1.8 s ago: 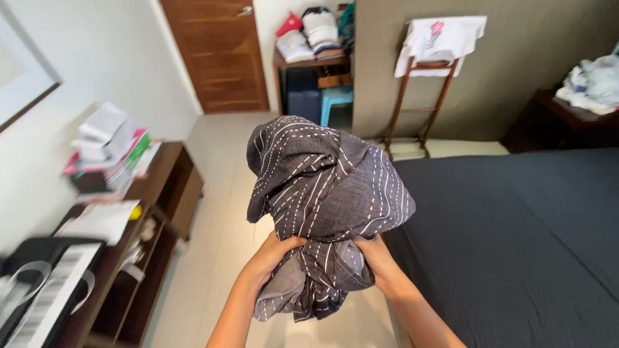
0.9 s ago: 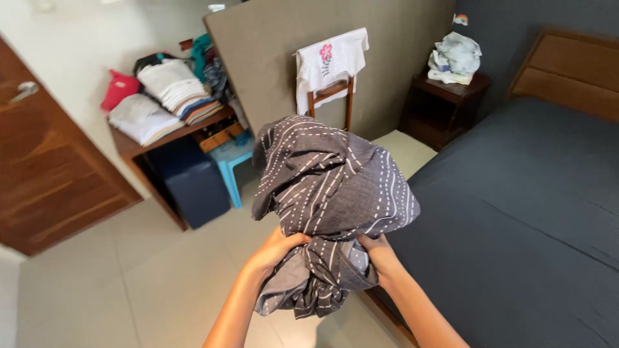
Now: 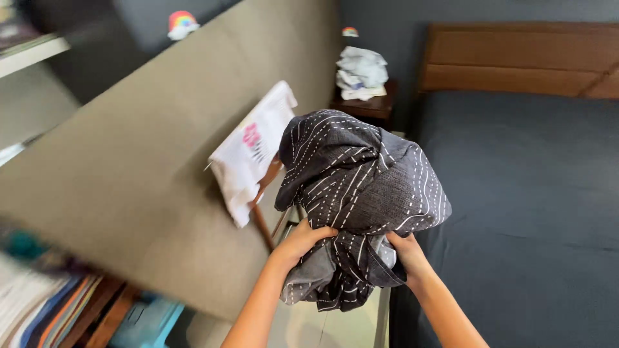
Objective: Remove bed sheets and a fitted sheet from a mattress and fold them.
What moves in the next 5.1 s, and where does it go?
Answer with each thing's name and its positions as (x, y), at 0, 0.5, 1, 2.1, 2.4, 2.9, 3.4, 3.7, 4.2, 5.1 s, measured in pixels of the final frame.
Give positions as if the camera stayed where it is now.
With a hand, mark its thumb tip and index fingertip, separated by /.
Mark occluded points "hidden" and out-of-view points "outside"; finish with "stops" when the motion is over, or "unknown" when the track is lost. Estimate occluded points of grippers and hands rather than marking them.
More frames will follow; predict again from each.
dark gray sheet with white dashed stripes: (356, 201) (373, 130) (375, 79) (349, 65) (341, 77) (343, 71) (333, 66) (333, 66) hidden hidden
left hand: (334, 231)/(337, 220) (352, 152)/(356, 149) (355, 101)/(360, 99) (339, 77)/(329, 80) (345, 84)/(346, 84) (346, 82)/(348, 84) (368, 50)/(374, 51) (397, 46)/(403, 49) (464, 51)/(469, 58) (583, 242)/(568, 261)
right hand: (386, 227)/(385, 218) (395, 162)/(397, 161) (387, 103)/(393, 102) (355, 73)/(364, 68) (347, 99)/(348, 94) (358, 85)/(359, 81) (384, 53)/(384, 56) (408, 54)/(409, 57) (460, 67)/(465, 71) (475, 269)/(487, 282)

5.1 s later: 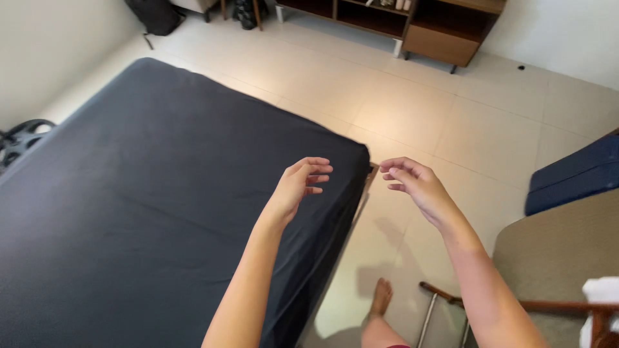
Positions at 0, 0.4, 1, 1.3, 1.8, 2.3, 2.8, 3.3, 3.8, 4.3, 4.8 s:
plain charcoal fitted sheet: (155, 213) (155, 213) (260, 98) (273, 106) (285, 117) (293, 88) (284, 103) (285, 116) (239, 101) (229, 85) (202, 105)
left hand: (311, 168)/(326, 164) (346, 100)/(357, 102) (355, 63)/(355, 62) (345, 74)/(339, 73) (343, 76)/(336, 76) (352, 52)/(335, 45) (299, 72)/(306, 83) (308, 54)/(306, 63) (294, 117)/(288, 115) (280, 111)/(274, 116) (255, 164)/(245, 162)
right hand: (390, 173)/(380, 170) (402, 104)/(394, 105) (372, 72)/(371, 74) (352, 76)/(351, 78) (348, 76)/(349, 77) (342, 54)/(345, 58) (331, 71)/(326, 73) (331, 104)/(320, 112) (291, 45)/(286, 47) (289, 89)/(273, 85) (266, 91)/(264, 95)

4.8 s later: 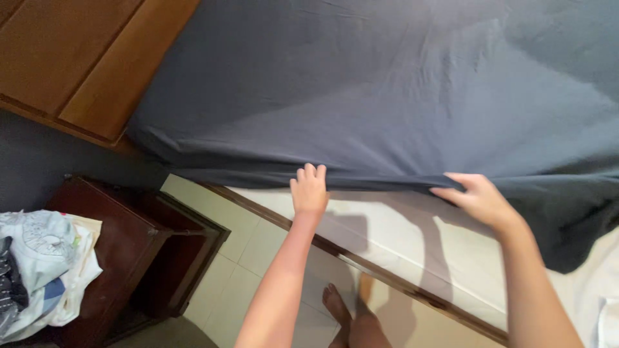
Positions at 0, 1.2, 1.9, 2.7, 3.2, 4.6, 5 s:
plain charcoal fitted sheet: (387, 97) (324, 21) outside outside outside outside outside
left hand: (321, 186)/(322, 172) (224, 130)/(221, 128) (256, 95)/(250, 74) (299, 26)/(293, 27) (302, 39)/(308, 21) unknown
right hand: (437, 191)/(434, 188) (350, 90)/(348, 88) (323, 42)/(320, 50) (326, 75)/(323, 73) (375, 77)/(376, 73) unknown

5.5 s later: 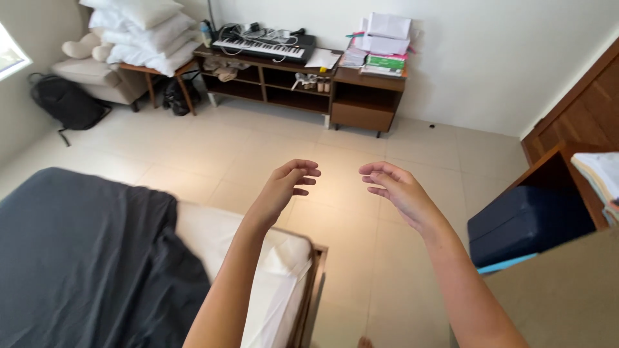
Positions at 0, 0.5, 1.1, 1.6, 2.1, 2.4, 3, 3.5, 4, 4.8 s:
plain charcoal fitted sheet: (92, 266) (92, 266) (92, 266) (92, 266) (92, 266) (92, 266) (92, 266) (92, 266) outside outside
left hand: (301, 170)/(316, 168) (311, 82)/(321, 82) (243, 65)/(249, 66) (149, 34)/(154, 36) (47, 37)/(52, 39) outside outside outside outside outside
right hand: (373, 173)/(361, 172) (362, 81)/(354, 83) (277, 60)/(272, 64) (178, 28)/(174, 33) (76, 30)/(72, 35) (16, 36)/(13, 42) outside outside outside outside

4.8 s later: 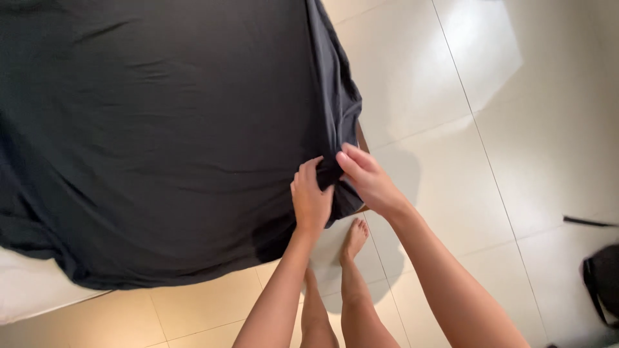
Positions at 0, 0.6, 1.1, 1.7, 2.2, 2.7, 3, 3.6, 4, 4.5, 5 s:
plain charcoal fitted sheet: (169, 135) (125, 31) outside outside outside outside outside outside outside outside outside
left hand: (334, 183)/(322, 161) (276, 92)/(287, 90) (398, 10)/(377, 5) outside outside outside outside outside outside outside outside
right hand: (345, 156)/(342, 164) (341, 129)/(326, 132) outside outside outside outside outside outside outside outside outside

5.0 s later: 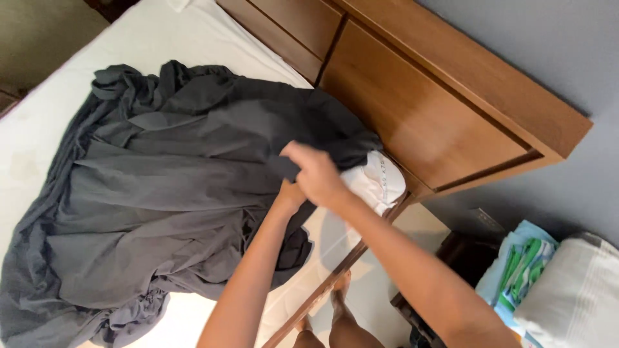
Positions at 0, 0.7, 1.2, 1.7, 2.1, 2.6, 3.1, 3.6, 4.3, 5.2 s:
plain charcoal fitted sheet: (179, 193) (139, 212) (140, 213) (150, 212) (140, 203) (120, 229) (111, 208) (134, 196) (154, 244) (103, 224)
left hand: (318, 177)/(299, 154) (133, 230)/(152, 217) (150, 292)/(156, 293) (129, 301)/(114, 329) (183, 257)/(185, 257) (105, 267)/(102, 276) (150, 276)/(162, 266) (132, 263)/(131, 272) (138, 263)/(151, 259) (93, 248)/(73, 275)
right hand: (306, 163)/(291, 148) (219, 187)/(207, 183) (243, 209)/(263, 181) (250, 205)/(257, 186) (152, 241)/(175, 219) (177, 300)/(172, 304) (94, 220)/(82, 228) (142, 222)/(147, 190) (136, 246)/(138, 219) (90, 223)/(92, 178)

